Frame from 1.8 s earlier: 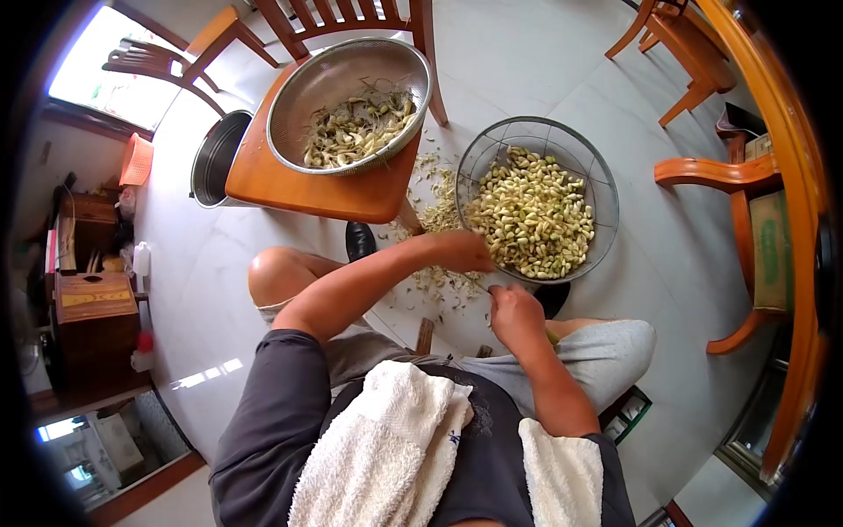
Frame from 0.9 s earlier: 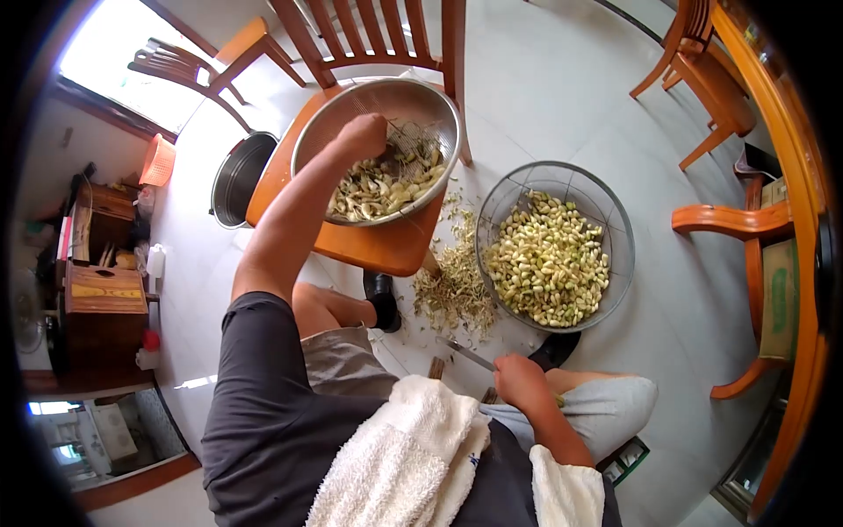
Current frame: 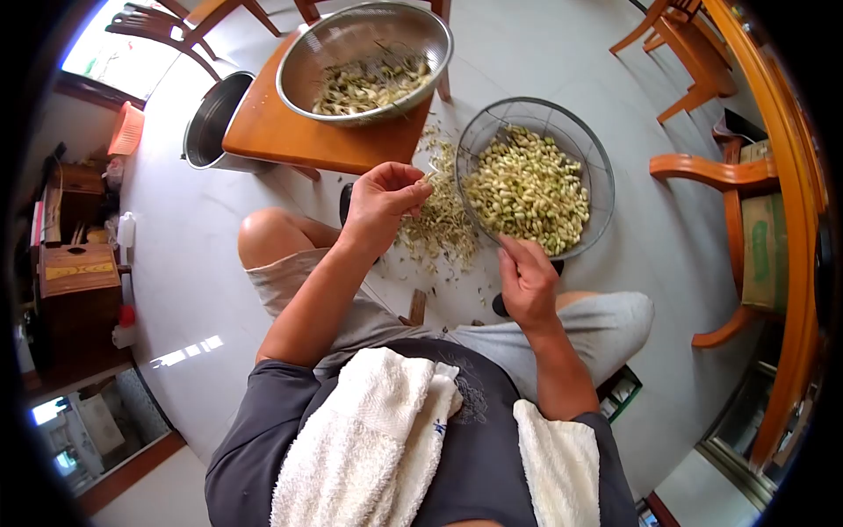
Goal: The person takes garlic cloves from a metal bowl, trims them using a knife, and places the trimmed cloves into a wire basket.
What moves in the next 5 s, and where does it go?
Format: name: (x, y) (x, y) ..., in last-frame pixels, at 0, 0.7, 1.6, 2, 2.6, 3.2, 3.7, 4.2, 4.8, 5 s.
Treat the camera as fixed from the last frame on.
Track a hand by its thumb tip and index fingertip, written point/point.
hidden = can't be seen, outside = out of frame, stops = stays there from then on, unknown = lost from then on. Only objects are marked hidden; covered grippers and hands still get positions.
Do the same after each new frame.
steel cleaver with yellow-green handle: (485, 229) (461, 219) (482, 213) (483, 215) (483, 214) (479, 216) (478, 219) (453, 225) stops
garlic clove: (424, 179) (435, 208) (431, 196) (427, 195) (434, 200) (435, 212) (439, 211) (433, 219) stops
left hand: (427, 183)/(420, 177) (437, 200)/(438, 199) (426, 195)/(430, 181) (421, 200)/(427, 183) (426, 201)/(441, 191) (428, 203)/(437, 197) (437, 214)/(436, 204) (436, 215)/(437, 208) (433, 213)/(428, 211) (429, 215)/(427, 213)
right hand: (506, 255)/(505, 238) (498, 259)/(494, 237) (495, 252)/(495, 240) (495, 253)/(495, 239) (496, 254)/(495, 240) (494, 256)/(494, 242) (494, 256)/(493, 247) (490, 259)/(485, 241) stops

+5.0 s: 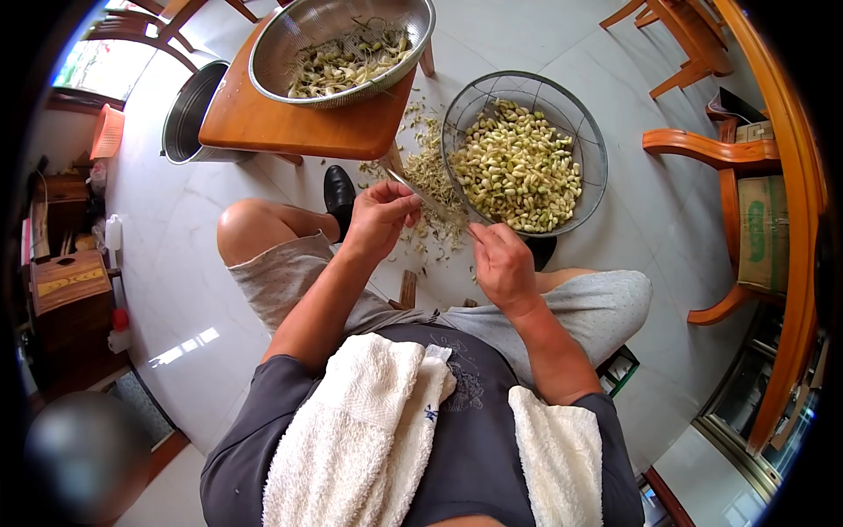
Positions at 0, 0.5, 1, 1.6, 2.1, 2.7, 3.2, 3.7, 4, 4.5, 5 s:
steel cleaver with yellow-green handle: (439, 208) (462, 201) (452, 188) (471, 212) (523, 179) (556, 179) (530, 174) (518, 177) (520, 178) (470, 196) (437, 202)
garlic clove: (418, 199) (422, 195) (458, 220) (438, 210) (467, 197) hidden hidden hidden hidden hidden hidden
garlic clove: hidden hidden hidden hidden hidden hidden hidden hidden (342, 13) (425, 169) (416, 198)
left hand: (415, 196)/(412, 195) (414, 194)/(418, 188) (447, 222)/(449, 219) (432, 213)/(445, 205) (460, 191)/(462, 198) (449, 231)/(444, 219) (375, 42)/(350, 42) (357, 47)/(354, 39) (334, 22)/(344, 3) (420, 179)/(415, 174) (415, 206)/(408, 200)
right hand: (477, 242)/(473, 227) (469, 236)/(473, 236) (458, 229)/(466, 226) (485, 245)/(484, 227) (521, 217)/(524, 216) (549, 217)/(549, 221) (529, 213)/(531, 209) (520, 217)/(520, 212) (519, 220)/(519, 211) (497, 232)/(498, 220) (474, 242)/(476, 233)

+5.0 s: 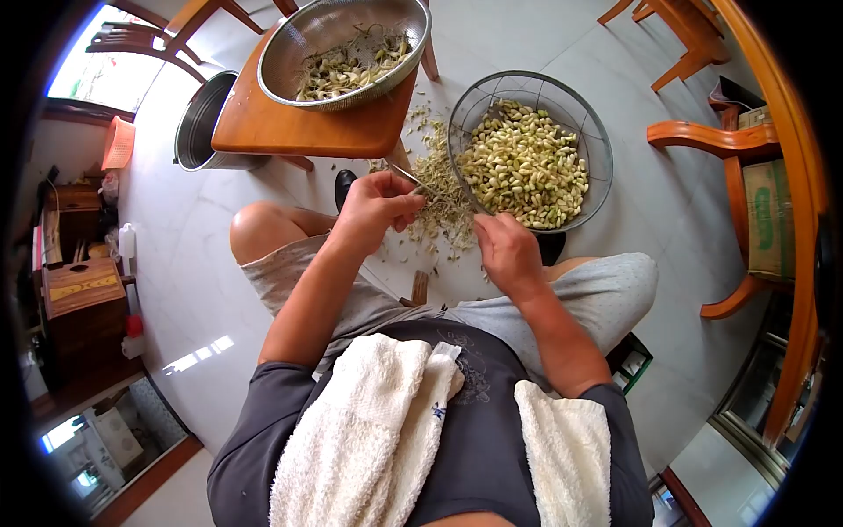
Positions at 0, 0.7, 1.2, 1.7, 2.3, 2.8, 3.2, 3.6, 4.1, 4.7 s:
steel cleaver with yellow-green handle: (441, 195) (468, 186) (439, 191) (443, 196) (468, 221) (449, 245) (442, 249) (452, 234) (460, 203) (484, 180)
garlic clove: (420, 191) (411, 177) (425, 189) (426, 193) (462, 166) hidden hidden hidden hidden hidden
garlic clove: hidden hidden hidden hidden hidden hidden hidden (342, 37) (322, 55) (427, 152)
left hand: (420, 199)/(413, 194) (408, 174)/(410, 171) (417, 182)/(419, 182) (422, 186)/(422, 184) (446, 162)/(456, 156) (381, 38)/(381, 39) (352, 59)/(344, 59) (320, 35)/(326, 28) (308, 61)/(317, 52) (421, 155)/(426, 143)
right hand: (479, 233)/(480, 223) (486, 223)/(487, 213) (480, 228)/(480, 212) (480, 231)/(479, 212) (485, 241)/(490, 242) (474, 263)/(479, 260) (467, 267)/(470, 263) (475, 253)/(479, 251) (482, 229)/(488, 231) (503, 219)/(502, 204)

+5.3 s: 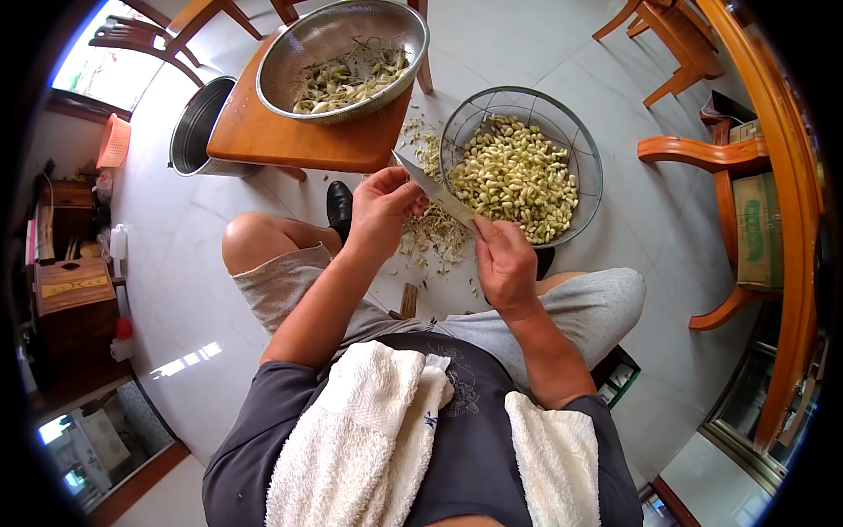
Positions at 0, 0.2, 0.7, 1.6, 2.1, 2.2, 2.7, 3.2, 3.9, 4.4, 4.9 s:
steel cleaver with yellow-green handle: (448, 202) (456, 203) (467, 196) (438, 214) (436, 214) (436, 214) (430, 218) (431, 219) (460, 207) (457, 188) (462, 189)
garlic clove: (418, 186) (416, 179) (418, 179) (407, 202) (405, 203) (405, 202) (398, 206) (403, 209) (403, 196) (447, 224) (461, 232)
left hand: (421, 181)/(420, 173) (418, 181)/(417, 174) (414, 180)/(419, 162) (413, 198)/(412, 186) (411, 197)/(410, 187) (410, 195)/(408, 185) (405, 198)/(403, 190) (407, 202)/(405, 200) (396, 200)/(395, 188) (438, 223)/(446, 216) (458, 234)/(465, 223)
right hand: (480, 242)/(478, 220) (480, 237)/(480, 221) (484, 235)/(483, 223) (482, 247)/(474, 223) (475, 243)/(473, 223) (475, 243)/(471, 224) (471, 246)/(464, 227) (465, 250)/(460, 233) (467, 240)/(471, 244) (457, 228)/(461, 229) (469, 227)/(476, 228)

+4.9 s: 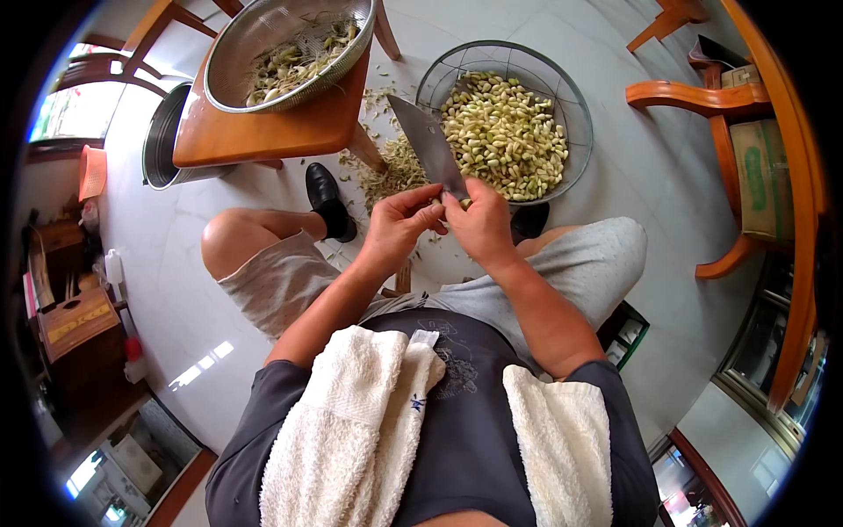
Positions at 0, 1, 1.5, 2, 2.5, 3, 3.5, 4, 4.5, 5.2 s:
steel cleaver with yellow-green handle: (433, 154) (454, 171) (571, 124) (564, 123) (529, 124) (511, 132) (400, 191) (392, 188) (434, 181) (555, 123)
garlic clove: (439, 200) (415, 176) hidden hidden hidden hidden hidden hidden hidden hidden
garlic clove: hidden hidden hidden hidden hidden (281, 11) (360, 181) (365, 187) (367, 185) hidden
left hand: (435, 204)/(442, 191) (405, 171)/(426, 172) (472, 110)/(475, 106) (425, 13)/(423, 18) (329, 45)/(324, 44) (267, 12)/(274, 9) (358, 175)/(362, 173) (371, 181)/(375, 178) (350, 186)/(363, 181) (384, 12)/(381, 17)
right hand: (446, 195)/(455, 195) (466, 197)/(474, 202) (557, 159)/(553, 164) (557, 162)/(553, 165) (527, 163)/(527, 170) (513, 177)/(514, 184) (450, 219)/(441, 195) (443, 215)/(436, 193) (460, 212)/(465, 208) (544, 165)/(542, 171)

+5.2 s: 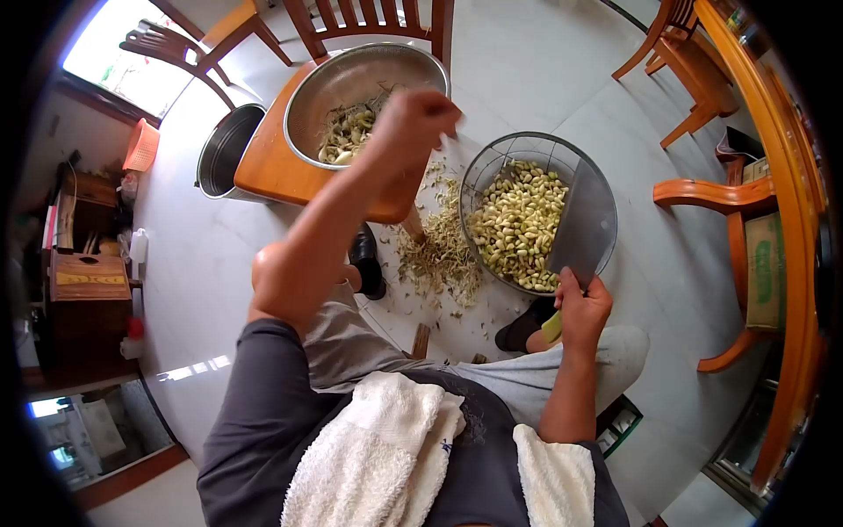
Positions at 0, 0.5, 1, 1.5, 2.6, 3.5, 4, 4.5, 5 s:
steel cleaver with yellow-green handle: (581, 235) (555, 236) (507, 245) (457, 266) (491, 257) (474, 293) (471, 301) (476, 290) (484, 258)
garlic clove: hidden hidden (400, 160) (436, 257) (425, 234) hidden hidden hidden hidden
garlic clove: hidden hidden hidden hidden hidden hidden hidden (411, 81) (437, 229)
left hand: (462, 118)/(458, 119) (423, 109)/(410, 107) (391, 162)/(404, 164) (438, 250)/(445, 257) (423, 235)/(418, 227) (483, 209)/(480, 203) (410, 96)/(398, 102) (414, 88)/(407, 92) (435, 234)/(426, 229)
right hand: (566, 270)/(563, 275) (547, 273)/(545, 275) (515, 284)/(519, 272) (496, 304)/(494, 282) (502, 295)/(504, 284) (492, 317)/(498, 315) (488, 323)/(495, 321) (493, 311)/(497, 311) (501, 291)/(502, 278)

